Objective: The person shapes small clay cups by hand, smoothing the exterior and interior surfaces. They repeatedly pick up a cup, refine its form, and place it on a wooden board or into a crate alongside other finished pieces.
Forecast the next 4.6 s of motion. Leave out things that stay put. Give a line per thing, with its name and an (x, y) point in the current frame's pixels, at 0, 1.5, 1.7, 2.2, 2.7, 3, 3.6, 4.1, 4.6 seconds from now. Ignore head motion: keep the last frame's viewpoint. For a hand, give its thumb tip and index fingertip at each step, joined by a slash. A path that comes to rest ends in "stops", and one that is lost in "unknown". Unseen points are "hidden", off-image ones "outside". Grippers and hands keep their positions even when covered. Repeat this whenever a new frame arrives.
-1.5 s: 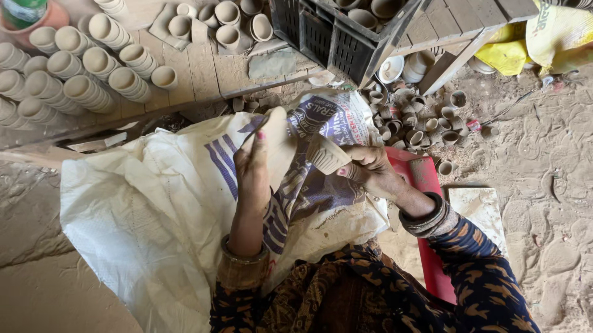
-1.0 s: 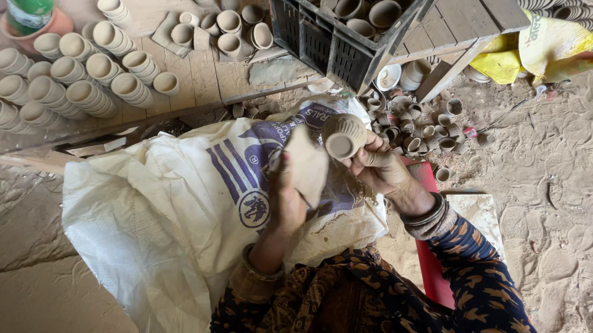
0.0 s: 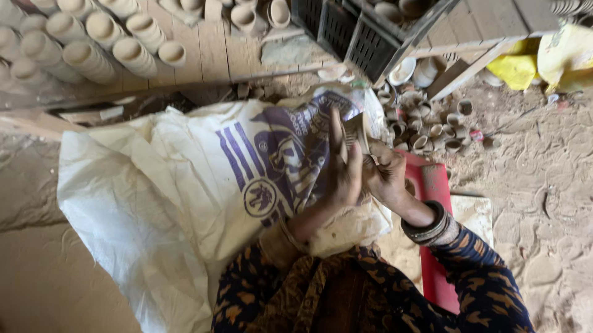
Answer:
small ribbed clay cup: (356, 134) (351, 145) (352, 141) (354, 138) (326, 168) (337, 146) (333, 151) (346, 130) (325, 168)
flat beige smoothing pad: (341, 143) (325, 137) (327, 147) (331, 144) (319, 139) (322, 156) (320, 170) (333, 164) (313, 146)
left hand: (347, 145)/(325, 107) (318, 132)/(324, 114) (307, 132)/(307, 104) (302, 129)/(331, 106) (304, 132)/(329, 127) (307, 132)/(337, 124) (307, 134)/(330, 120) (304, 143)/(313, 116) (297, 135)/(312, 112)
right hand: (357, 159)/(351, 151) (350, 179)/(343, 174) (351, 165)/(346, 156) (352, 163)/(349, 167) (338, 182)/(327, 175) (340, 169)/(332, 158) (342, 176)/(332, 165) (339, 161)/(336, 149) (342, 179)/(328, 176)

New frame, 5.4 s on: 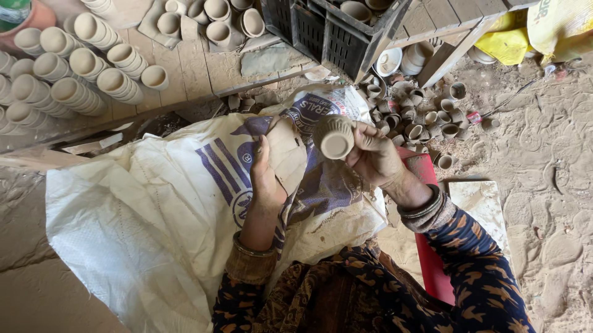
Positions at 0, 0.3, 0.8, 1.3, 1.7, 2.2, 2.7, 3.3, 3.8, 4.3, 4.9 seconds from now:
small ribbed clay cup: (335, 137) (333, 145) (307, 165) (296, 187) (338, 121) (332, 130) (315, 141) (325, 146) (331, 145) (310, 152) (320, 141)
flat beige smoothing pad: (285, 155) (299, 162) (305, 187) (279, 152) (280, 156) (296, 156) (295, 163) (307, 157) (321, 148) (293, 148) (291, 145)
left hand: (262, 138)/(282, 123) (275, 146)/(290, 136) (274, 143)/(305, 134) (252, 134)/(273, 125) (249, 141)/(264, 120) (277, 155)/(288, 120) (271, 153)/(294, 119) (313, 155)/(305, 128) (323, 149)/(315, 127) (294, 138)/(303, 134) (290, 153)/(287, 126)
right hand: (357, 130)/(344, 126) (353, 129)/(342, 128) (307, 188)/(300, 177) (313, 192)/(300, 193) (361, 105)/(343, 105) (352, 115)/(343, 123) (330, 155)/(322, 148) (331, 160)/(322, 147) (328, 156)/(319, 143) (326, 166)/(317, 155) (327, 161)/(322, 148)

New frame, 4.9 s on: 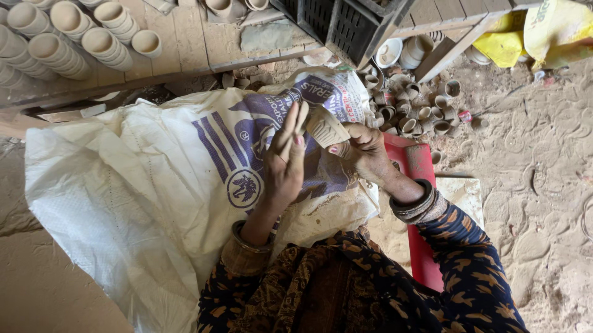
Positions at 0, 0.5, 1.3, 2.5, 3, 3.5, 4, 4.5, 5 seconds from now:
small ribbed clay cup: (326, 128) (335, 127) (329, 141) (335, 134) (323, 133) (323, 133) (339, 126) (352, 110) (378, 120)
flat beige smoothing pad: (298, 128) (307, 132) (320, 137) hidden (303, 131) (306, 147) (309, 150) (313, 150) (301, 151)
left hand: (297, 136)/(295, 108) (331, 142)/(325, 116) (328, 128)/(321, 109) (309, 133)/(309, 110) (297, 115)/(297, 109) (294, 140)/(314, 140) (313, 155)/(314, 125) (304, 161)/(316, 134) (295, 156)/(308, 133)
right hand: (332, 149)/(328, 135) (332, 143)/(330, 132) (335, 146)/(325, 140) (337, 148)/(332, 142) (337, 149)/(330, 141) (340, 143)/(333, 114) (365, 116)/(335, 106) (374, 97)/(336, 109) (389, 94)/(359, 122)

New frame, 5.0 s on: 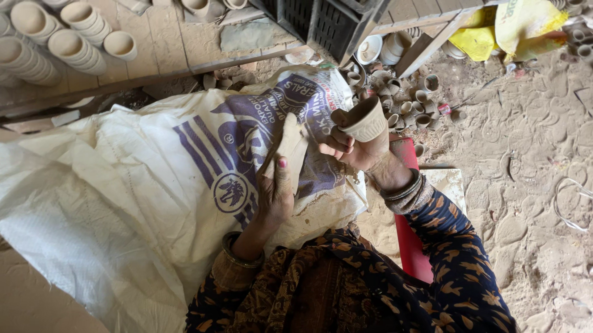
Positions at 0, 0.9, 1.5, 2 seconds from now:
small ribbed clay cup: (363, 119) (366, 143) (342, 123) (330, 136)
flat beige smoothing pad: (288, 153) (291, 157) (298, 157) (311, 156)
left hand: (281, 159)/(294, 135) (279, 167)/(292, 149) (297, 173)/(299, 140) (317, 163)/(305, 129)
right hand: (373, 93)/(344, 122) (380, 101)/(344, 137) (384, 98)/(331, 101) (355, 120)/(321, 116)

